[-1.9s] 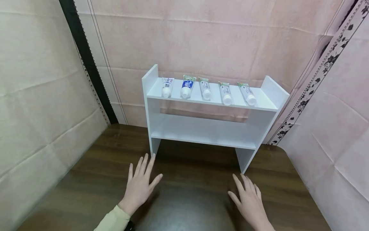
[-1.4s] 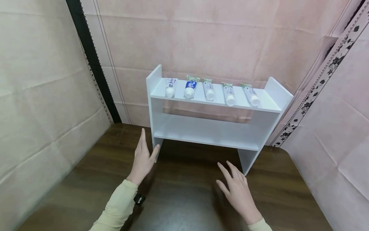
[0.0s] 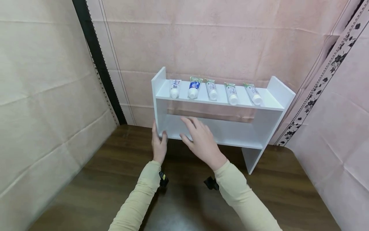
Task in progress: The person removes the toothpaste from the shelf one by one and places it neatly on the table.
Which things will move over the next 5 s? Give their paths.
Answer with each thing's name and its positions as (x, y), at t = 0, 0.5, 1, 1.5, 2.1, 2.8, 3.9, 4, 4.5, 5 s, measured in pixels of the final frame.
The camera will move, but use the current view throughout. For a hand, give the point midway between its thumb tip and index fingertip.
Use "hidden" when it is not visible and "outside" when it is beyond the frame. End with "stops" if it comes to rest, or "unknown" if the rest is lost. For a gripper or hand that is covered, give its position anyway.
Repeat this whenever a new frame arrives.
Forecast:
white toothpaste tube with blue lettering: (175, 89) (175, 89) (175, 89) (173, 90) (173, 90) (173, 92) (175, 94) (175, 95) (175, 97) (176, 99)
right hand: (179, 126) (172, 100) (169, 97) (170, 92) (169, 93) (171, 95) (172, 99) (172, 101) (172, 103) (173, 105)

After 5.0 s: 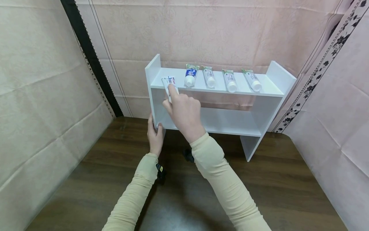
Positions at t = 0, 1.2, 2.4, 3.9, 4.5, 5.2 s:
white toothpaste tube with blue lettering: (171, 89) (172, 95) (173, 102) (174, 115) (175, 124) (178, 131)
right hand: (168, 95) (170, 105) (174, 113) (178, 126) (179, 134) (182, 141)

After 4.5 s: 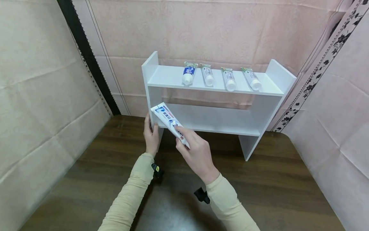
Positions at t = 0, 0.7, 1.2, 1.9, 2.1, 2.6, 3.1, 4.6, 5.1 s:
white toothpaste tube with blue lettering: (172, 124) (176, 131) (179, 135) (183, 144) (183, 147) (184, 154) (184, 163) (180, 176) (176, 179)
right hand: (176, 134) (180, 140) (182, 144) (185, 153) (186, 155) (187, 162) (186, 168) (179, 181) (174, 184)

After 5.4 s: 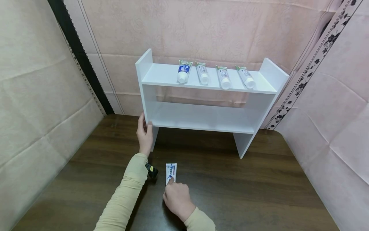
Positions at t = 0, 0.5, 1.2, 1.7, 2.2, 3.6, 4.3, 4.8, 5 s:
right hand: (168, 185) (168, 187) (166, 193) (166, 176) (171, 158) (175, 109) (177, 83) stops

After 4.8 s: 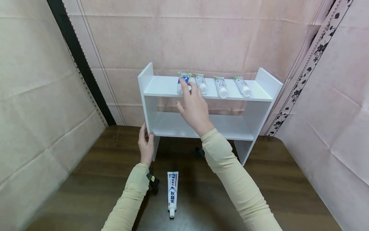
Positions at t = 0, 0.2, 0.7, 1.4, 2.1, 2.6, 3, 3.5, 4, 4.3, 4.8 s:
blue and green toothpaste tube: (184, 83) (184, 83) (179, 85) (180, 87) (182, 89) (183, 92) (183, 94) (184, 97) (184, 101) (184, 103) (185, 109)
right hand: (177, 91) (179, 91) (180, 90) (181, 92) (184, 96) (185, 99) (185, 102) (186, 107) (186, 112) (186, 116) (187, 121)

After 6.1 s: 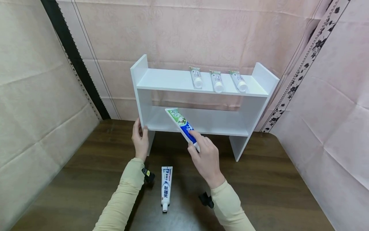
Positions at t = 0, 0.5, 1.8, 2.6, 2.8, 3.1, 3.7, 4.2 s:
blue and green toothpaste tube: (184, 128) (187, 137) (196, 163) (197, 170) (196, 173) (194, 176) (193, 180) (194, 181)
right hand: (188, 137) (190, 145) (198, 165) (200, 172) (197, 176) (195, 183) (193, 188) (192, 190)

